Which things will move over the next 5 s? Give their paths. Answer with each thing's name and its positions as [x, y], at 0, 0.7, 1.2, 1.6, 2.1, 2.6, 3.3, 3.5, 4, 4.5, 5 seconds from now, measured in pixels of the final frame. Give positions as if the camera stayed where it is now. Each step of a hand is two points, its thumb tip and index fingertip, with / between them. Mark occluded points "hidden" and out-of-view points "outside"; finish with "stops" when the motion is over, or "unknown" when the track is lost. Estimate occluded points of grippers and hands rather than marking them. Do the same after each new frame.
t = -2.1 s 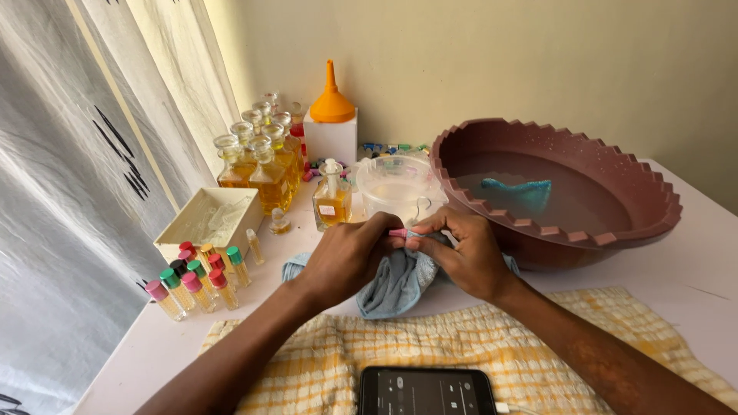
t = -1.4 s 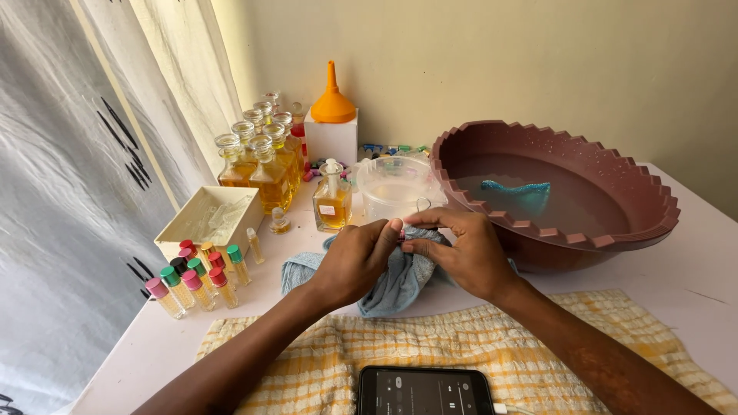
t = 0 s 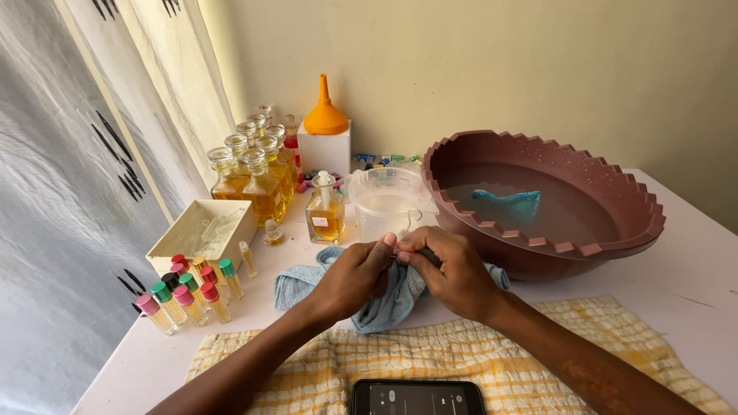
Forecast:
small pink bottle cap: [393, 250] [393, 244] [393, 253] [400, 224] [402, 222] [382, 266] [385, 263] [386, 264] [387, 258] [390, 255] [388, 251]
light blue cloth: [385, 294] [386, 290] [387, 294] [389, 278] [387, 272] [373, 285] [383, 285] [384, 287] [386, 287] [390, 286] [394, 283]
left hand: [393, 236]/[384, 278] [384, 252]/[396, 240] [391, 235]/[383, 279] [388, 322]/[389, 272] [345, 242]/[376, 227] [375, 251]/[376, 253] [374, 262]/[377, 260] [367, 267]/[380, 267] [385, 263]/[375, 264] [387, 260]/[392, 246] [392, 255]/[389, 260]
right hand: [402, 251]/[404, 253] [405, 244]/[412, 251] [397, 250]/[406, 261] [413, 234]/[414, 227] [413, 229]/[408, 214] [388, 267]/[392, 270] [385, 268]/[388, 257] [384, 268]/[390, 262] [395, 260]/[395, 252] [398, 261]/[402, 250] [394, 254]/[404, 255]

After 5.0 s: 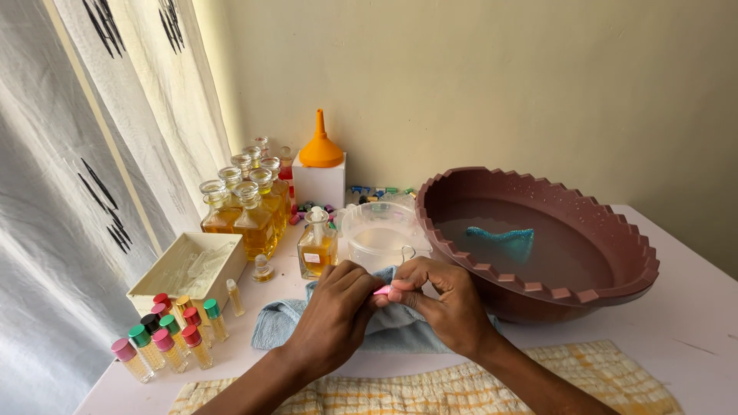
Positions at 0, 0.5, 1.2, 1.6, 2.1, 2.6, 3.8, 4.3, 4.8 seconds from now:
small pink bottle cap: [383, 290] [385, 290] [383, 284] [384, 272] [388, 280] [384, 282] [380, 282] [382, 278] [385, 292]
left hand: [387, 295]/[384, 299] [383, 279]/[371, 313] [386, 284]/[383, 286] [390, 275]/[389, 272] [386, 276]/[378, 300] [386, 281]/[380, 289] [380, 287]/[380, 281] [380, 282]/[379, 281] [380, 285]/[366, 306]
right hand: [389, 294]/[400, 295] [390, 296]/[394, 295] [389, 292]/[400, 295] [394, 279]/[400, 282] [393, 283]/[400, 290] [388, 286]/[398, 293] [389, 286]/[401, 298] [389, 287]/[400, 293] [383, 295]/[397, 301]

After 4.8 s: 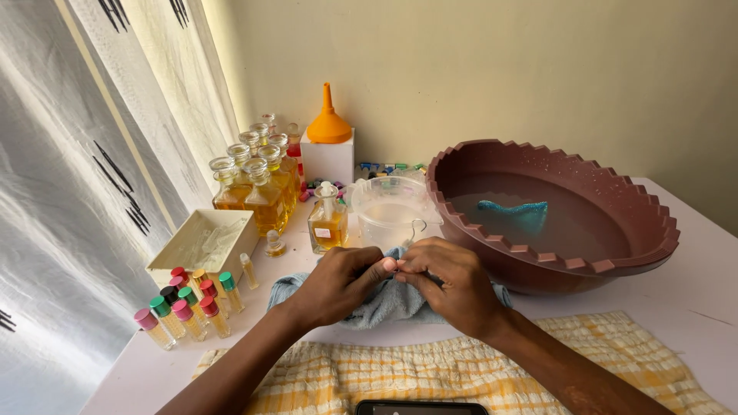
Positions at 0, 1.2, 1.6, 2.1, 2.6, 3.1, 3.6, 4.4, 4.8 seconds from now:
small pink bottle cap: [394, 267] [387, 273] [359, 249] [347, 254] [400, 258] [415, 261] [420, 248] [419, 240] [407, 244]
light blue cloth: [389, 302] [384, 305] [374, 300] [374, 314] stops
small glass roll-on vial: [248, 271] [248, 271] [248, 271] [248, 271] [248, 271] [248, 271] [248, 272] [355, 264] [382, 263]
left hand: [389, 261]/[375, 282] [397, 274]/[369, 291] [357, 238]/[346, 269] [344, 251]/[344, 269] [393, 260]/[397, 277] [278, 278]/[247, 243] [255, 286]/[237, 257] [368, 268]/[356, 267] [394, 271]/[388, 265]
right hand: [392, 271]/[407, 276] [391, 278]/[397, 276] [401, 264]/[401, 251] [392, 281]/[388, 260] [398, 268]/[396, 251] [410, 266]/[407, 259] [412, 257]/[413, 247] [412, 254]/[416, 226] [414, 248]/[400, 233]

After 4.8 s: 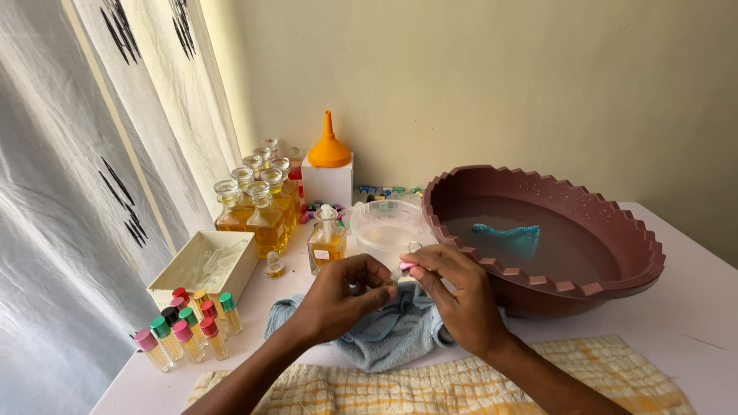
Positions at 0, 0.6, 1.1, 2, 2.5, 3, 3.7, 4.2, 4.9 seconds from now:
small pink bottle cap: [408, 265] [399, 274] [399, 280] [400, 278] [400, 283] [403, 283] [398, 287] [400, 288] [402, 292]
small glass roll-on vial: [384, 284] [381, 287] [381, 291] [374, 287] [378, 288] [385, 290] [380, 292] [383, 294] [375, 300]
left hand: [396, 292]/[390, 286] [397, 290]/[390, 289] [396, 303]/[391, 290] [399, 297]/[392, 281] [396, 291]/[398, 276] [397, 293]/[397, 282] [380, 297]/[385, 277] [384, 297]/[376, 292] [401, 301]/[382, 289]
right hand: [415, 269]/[401, 255] [412, 275]/[399, 258] [411, 274]/[399, 258] [409, 285]/[401, 269] [406, 291]/[396, 274] [410, 276]/[402, 274] [400, 289]/[398, 279] [398, 291]/[395, 284] [397, 299]/[403, 305]

